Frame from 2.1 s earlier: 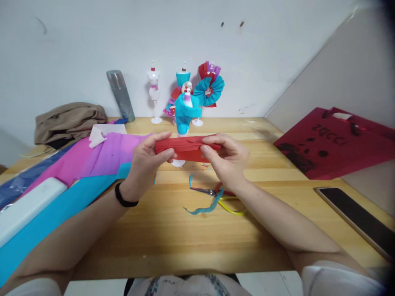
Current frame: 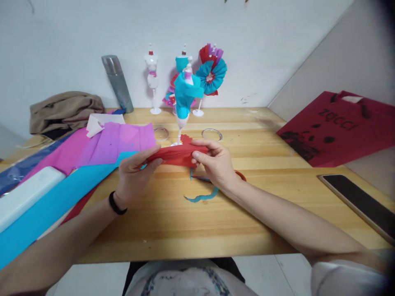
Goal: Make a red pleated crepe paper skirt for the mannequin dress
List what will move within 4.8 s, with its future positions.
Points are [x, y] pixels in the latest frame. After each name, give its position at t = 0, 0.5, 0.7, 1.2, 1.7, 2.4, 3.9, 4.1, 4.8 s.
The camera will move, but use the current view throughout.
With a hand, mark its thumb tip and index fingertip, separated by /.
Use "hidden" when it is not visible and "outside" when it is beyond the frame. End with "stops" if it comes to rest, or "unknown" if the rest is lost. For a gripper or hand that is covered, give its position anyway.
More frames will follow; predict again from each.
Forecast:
left hand: [162, 160]/[158, 147] [162, 161]/[162, 151] [164, 161]/[165, 152] [158, 159]/[163, 153] [159, 160]/[160, 155] [162, 162]/[163, 157] [161, 161]/[160, 156] [160, 160]/[157, 155] [161, 158]/[156, 154]
right hand: [190, 153]/[192, 144] [189, 154]/[191, 146] [191, 154]/[193, 146] [190, 155]/[190, 149] [190, 154]/[191, 147] [192, 154]/[192, 153] [191, 155]/[191, 155] [191, 155]/[192, 155] [191, 155]/[195, 155]

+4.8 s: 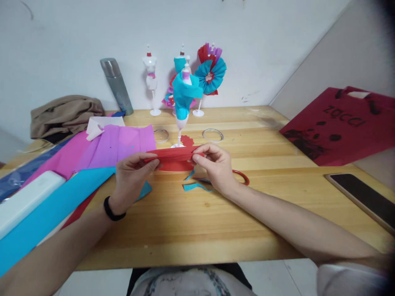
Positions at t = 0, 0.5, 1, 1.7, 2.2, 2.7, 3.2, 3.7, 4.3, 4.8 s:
right hand: [191, 157]/[195, 157] [192, 157]/[197, 160] [191, 156]/[197, 158] [191, 154]/[190, 147] [193, 154]/[189, 154] [189, 156]/[193, 156] [190, 156]/[194, 157] [189, 158]/[195, 157] [187, 161]/[192, 156] [188, 159]/[191, 157]

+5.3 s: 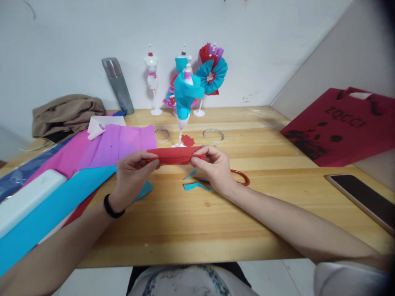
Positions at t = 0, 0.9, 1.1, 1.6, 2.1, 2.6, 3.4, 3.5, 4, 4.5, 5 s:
left hand: [159, 162]/[157, 158] [159, 160]/[158, 151] [158, 160]/[157, 150] [157, 159]/[159, 152] [157, 158]/[157, 156] [160, 160]/[154, 158] [158, 160]/[159, 150] [158, 159]/[161, 150] [157, 158]/[161, 156] [158, 159]/[156, 156] [159, 159]/[158, 153]
right hand: [189, 159]/[195, 159] [190, 158]/[195, 156] [190, 157]/[193, 151] [190, 156]/[188, 147] [191, 155]/[188, 153] [190, 156]/[193, 154] [189, 156]/[188, 148] [189, 156]/[188, 148] [190, 156]/[188, 154] [189, 158]/[193, 156] [189, 157]/[189, 152]

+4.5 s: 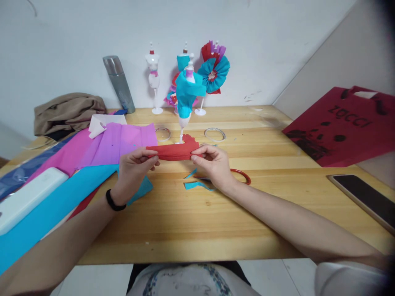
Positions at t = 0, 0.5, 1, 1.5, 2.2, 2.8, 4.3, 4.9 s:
red crepe paper piece: [173, 152] [174, 154] [173, 149] [172, 149] [173, 151] [174, 153] [176, 165] [174, 161]
left hand: [159, 158]/[157, 155] [161, 158]/[159, 151] [157, 156]/[161, 150] [157, 157]/[159, 149] [158, 157]/[156, 154] [161, 158]/[157, 156] [172, 171]/[178, 157] [169, 162]/[172, 168]
right hand: [190, 157]/[194, 155] [190, 156]/[190, 151] [190, 156]/[186, 150] [191, 154]/[187, 150] [190, 155]/[191, 153] [190, 156]/[190, 149] [185, 164]/[180, 164] [185, 161]/[180, 151]

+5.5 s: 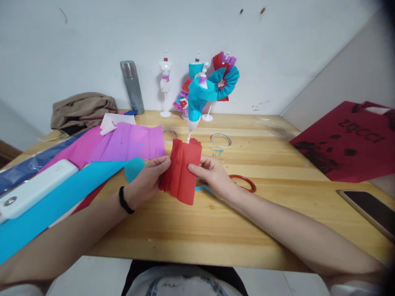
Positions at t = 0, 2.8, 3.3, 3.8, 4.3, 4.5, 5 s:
red crepe paper piece: [182, 170] [188, 134] [188, 135] [190, 130] [188, 128] stops
left hand: [175, 159]/[175, 170] [187, 123]/[183, 121] [189, 124]/[186, 120] [187, 124]/[184, 120] [185, 119]/[183, 117] stops
right hand: [186, 165]/[186, 167] [189, 127]/[190, 128] [203, 114]/[204, 128] [204, 114]/[213, 116] [202, 114]/[205, 114] [202, 115]/[205, 114] [202, 112]/[199, 113]

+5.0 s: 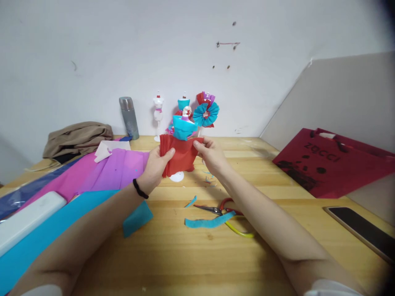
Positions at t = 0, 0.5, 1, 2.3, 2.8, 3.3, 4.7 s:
red crepe paper piece: [180, 155] [178, 156] [176, 156] [175, 156] [176, 157] [184, 165] [186, 157]
left hand: [177, 147]/[176, 145] [178, 148]/[176, 145] [180, 149]/[175, 146] [176, 146]/[173, 145] [177, 149]/[175, 147] [189, 157]/[187, 156] [175, 145]/[172, 144]
right hand: [192, 142]/[190, 141] [187, 142]/[188, 143] [188, 142]/[196, 143] [181, 147]/[184, 139] [180, 148]/[183, 138] [193, 142]/[195, 148] [197, 144]/[201, 149]

